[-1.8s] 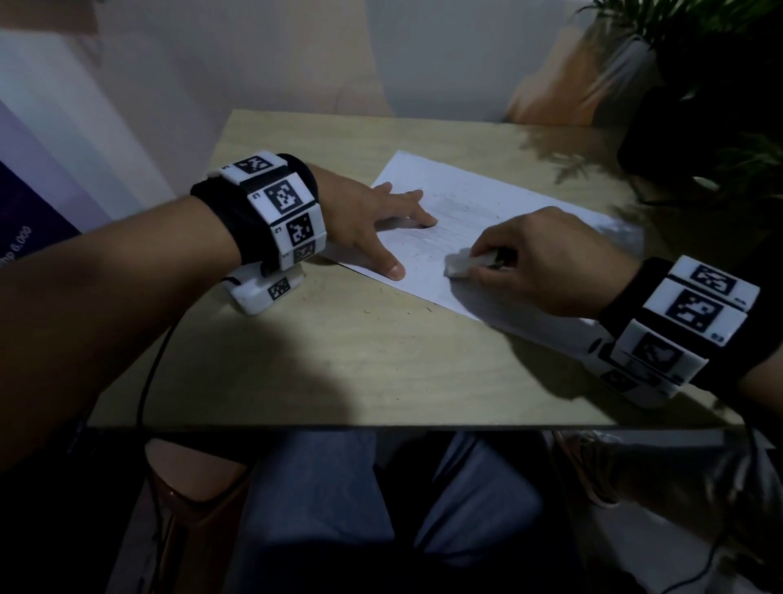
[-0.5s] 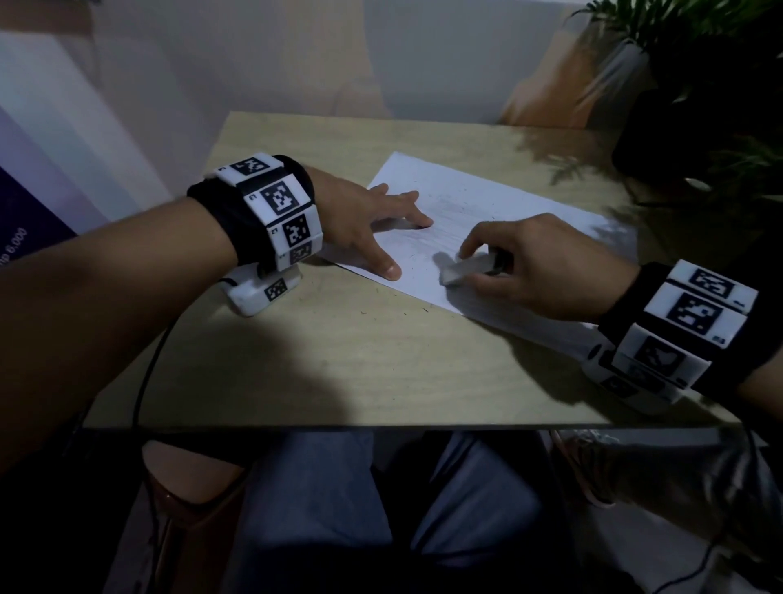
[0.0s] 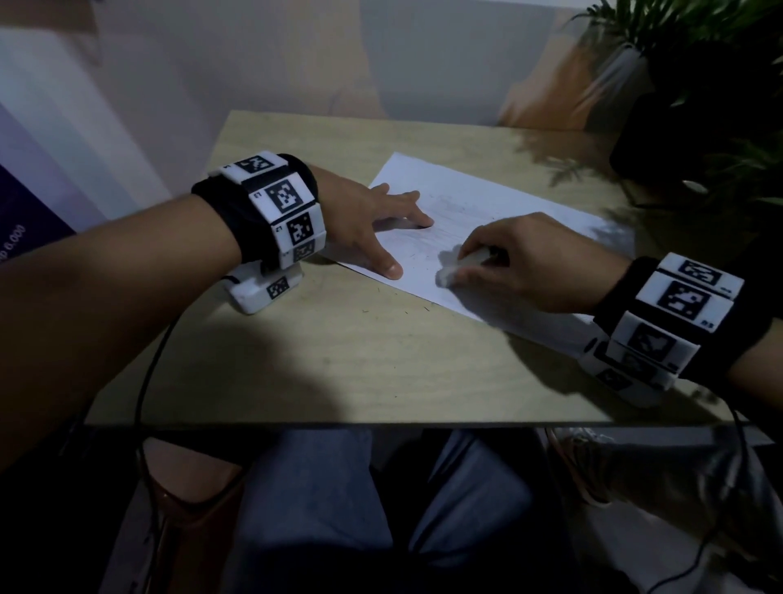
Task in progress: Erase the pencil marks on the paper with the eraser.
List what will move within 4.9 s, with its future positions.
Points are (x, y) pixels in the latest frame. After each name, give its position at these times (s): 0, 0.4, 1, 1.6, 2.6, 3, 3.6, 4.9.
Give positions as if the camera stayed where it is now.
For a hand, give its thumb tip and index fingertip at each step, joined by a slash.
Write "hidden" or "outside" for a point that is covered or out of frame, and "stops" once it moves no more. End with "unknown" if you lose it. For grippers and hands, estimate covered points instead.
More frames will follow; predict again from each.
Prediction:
white eraser with dark sleeve: (466, 266) (475, 253) (468, 274) (467, 289) (473, 287) (480, 276) (480, 272) (488, 267)
left hand: (399, 273)/(427, 217) (399, 272)/(428, 215) (398, 272)/(427, 216) (398, 274)/(428, 216) (400, 272)/(427, 218) (410, 277)/(441, 232) stops
right hand: (445, 270)/(465, 267) (454, 260)/(474, 258) (451, 278)/(468, 274) (453, 295)/(463, 286) (461, 294)/(469, 282) (464, 287)/(467, 275) (468, 279)/(480, 273) (469, 270)/(491, 263)

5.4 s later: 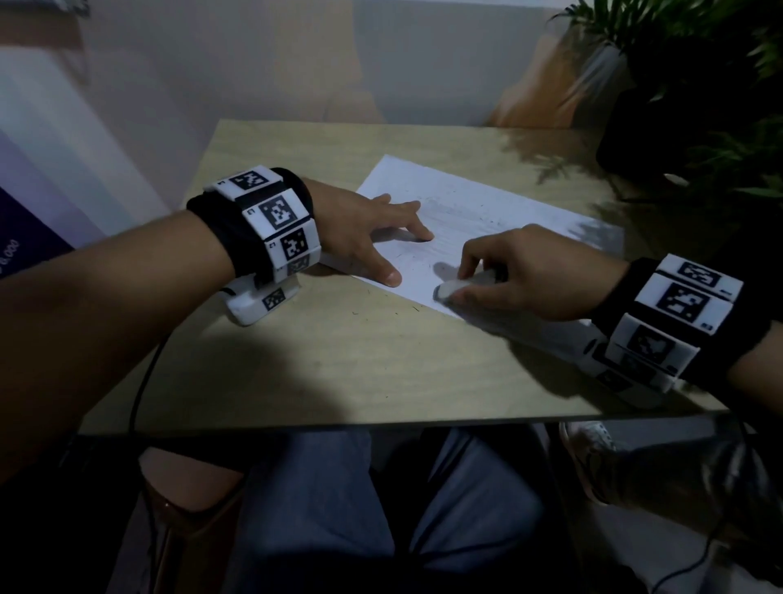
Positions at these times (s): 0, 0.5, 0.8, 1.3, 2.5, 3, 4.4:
white eraser with dark sleeve: (464, 287) (466, 291) (474, 253) (460, 268) (450, 290) (447, 284) (451, 298)
white paper sheet with pencil marks: (469, 247) (469, 247) (469, 247) (448, 246) stops
right hand: (453, 291)/(471, 280) (454, 298)/(468, 288) (470, 256)/(471, 243) (455, 273)/(461, 262) (449, 291)/(452, 283) (445, 289)/(446, 281) (450, 300)/(451, 293)

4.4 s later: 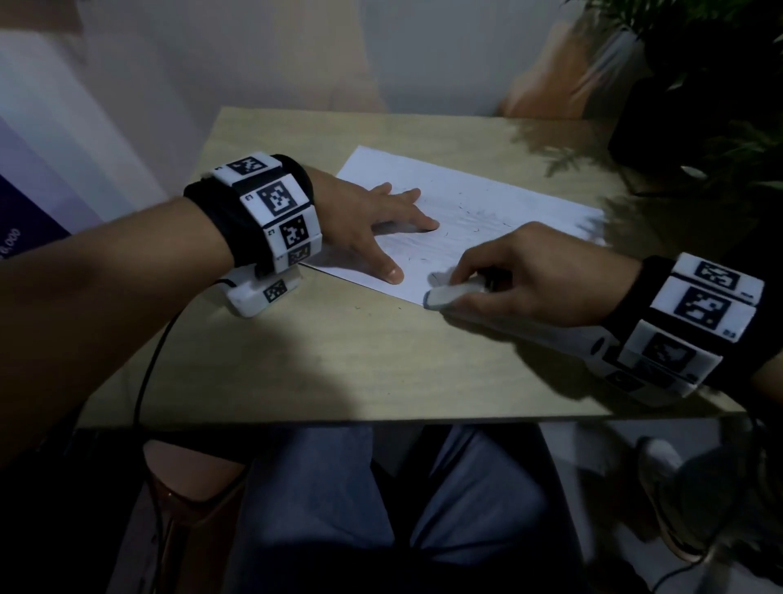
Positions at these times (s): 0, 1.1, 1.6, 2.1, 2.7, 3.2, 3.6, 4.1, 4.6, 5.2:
white eraser with dark sleeve: (455, 293) (471, 253) (456, 287) (466, 263) (470, 257) (452, 289) (454, 291) (471, 259) (458, 294) (460, 277)
right hand: (455, 295)/(456, 287) (459, 255)/(473, 248) (453, 290)/(461, 282) (451, 265)/(472, 259) (455, 261)/(474, 255) (449, 293)/(460, 286) (449, 291)/(460, 286) (465, 250)/(469, 258) (457, 285)/(450, 284) (451, 275)/(454, 272)

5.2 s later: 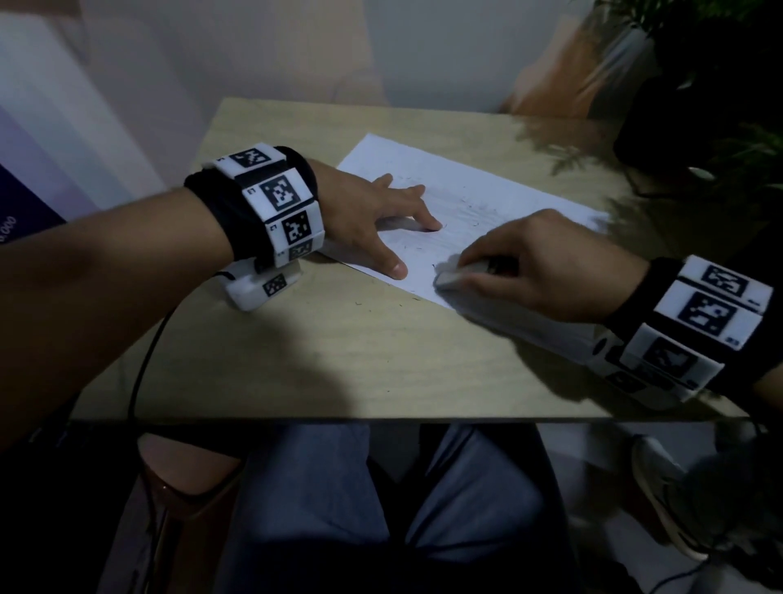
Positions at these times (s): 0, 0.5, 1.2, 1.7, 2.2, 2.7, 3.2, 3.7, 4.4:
white eraser with dark sleeve: (462, 274) (473, 253) (465, 257) (454, 281) (473, 252) (456, 285) (478, 254) (467, 283) (468, 284)
right hand: (454, 272)/(456, 270) (458, 261)/(483, 249) (454, 264)/(472, 252) (453, 283)/(468, 272) (456, 253)/(483, 247) (456, 288)/(468, 278) (462, 257)/(491, 251) (462, 287)/(476, 278) (465, 288)/(476, 280)

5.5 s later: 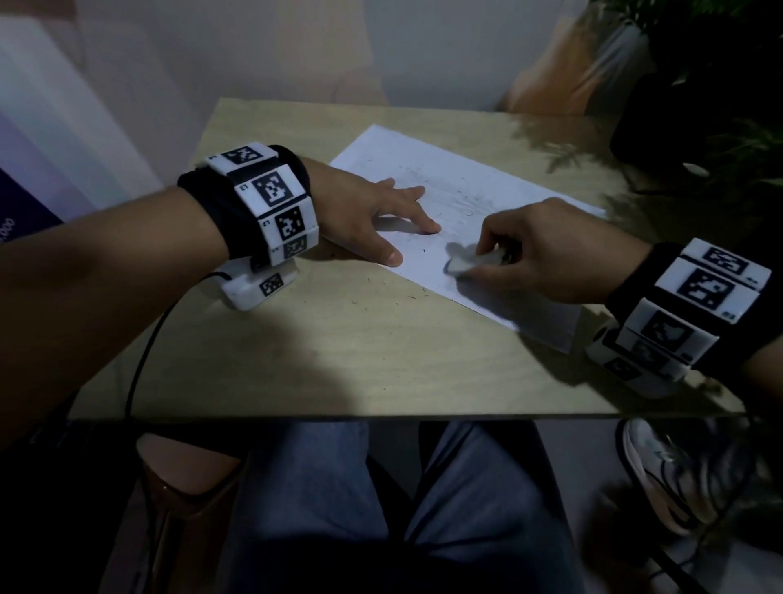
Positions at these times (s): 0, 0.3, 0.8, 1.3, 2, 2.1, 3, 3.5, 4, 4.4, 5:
white eraser with dark sleeve: (475, 261) (467, 252) (453, 281) (462, 253) (458, 259) (450, 278) (479, 249) (457, 284) (470, 250) (472, 260) (474, 263)
right hand: (464, 271)/(488, 260) (459, 260)/(468, 241) (447, 286)/(463, 272) (449, 260)/(469, 246) (439, 266)/(465, 253) (445, 283)/(455, 270) (464, 254)/(483, 241) (456, 288)/(462, 275) (451, 259)/(476, 246) (457, 268)/(476, 252) (454, 272)/(480, 263)

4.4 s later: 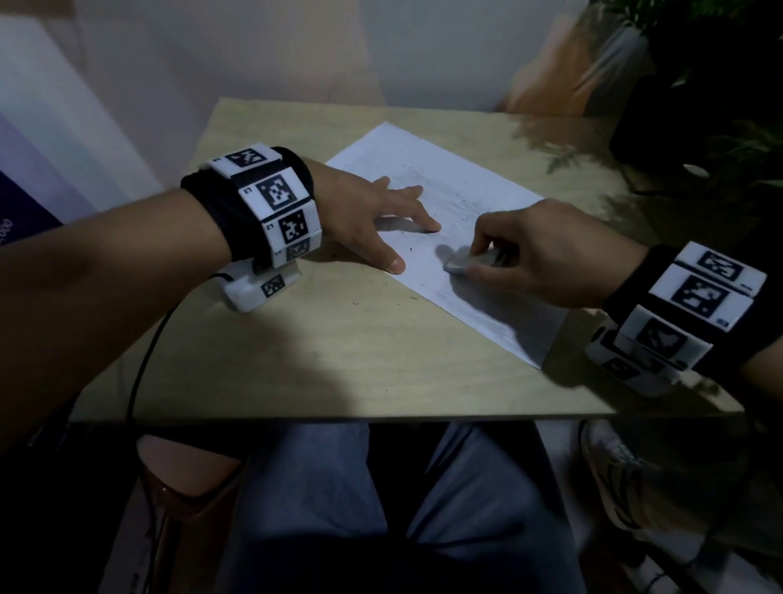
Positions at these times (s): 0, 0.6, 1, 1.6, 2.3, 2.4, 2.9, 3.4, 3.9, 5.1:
white eraser with dark sleeve: (473, 261) (475, 263) (471, 260) (470, 269) (457, 244) (447, 264) (462, 240) (451, 271) (456, 258) (458, 273)
white paper sheet with pencil marks: (451, 230) (451, 230) (451, 230) (451, 230) (435, 219) stops
right hand: (459, 268)/(477, 253) (456, 273)/(482, 263) (460, 264)/(467, 252) (467, 270)/(473, 265) (442, 244)/(451, 240) (436, 260)/(440, 257) (460, 235)/(458, 244) (454, 262)/(446, 269) (461, 244)/(455, 255) (457, 274)/(452, 271)

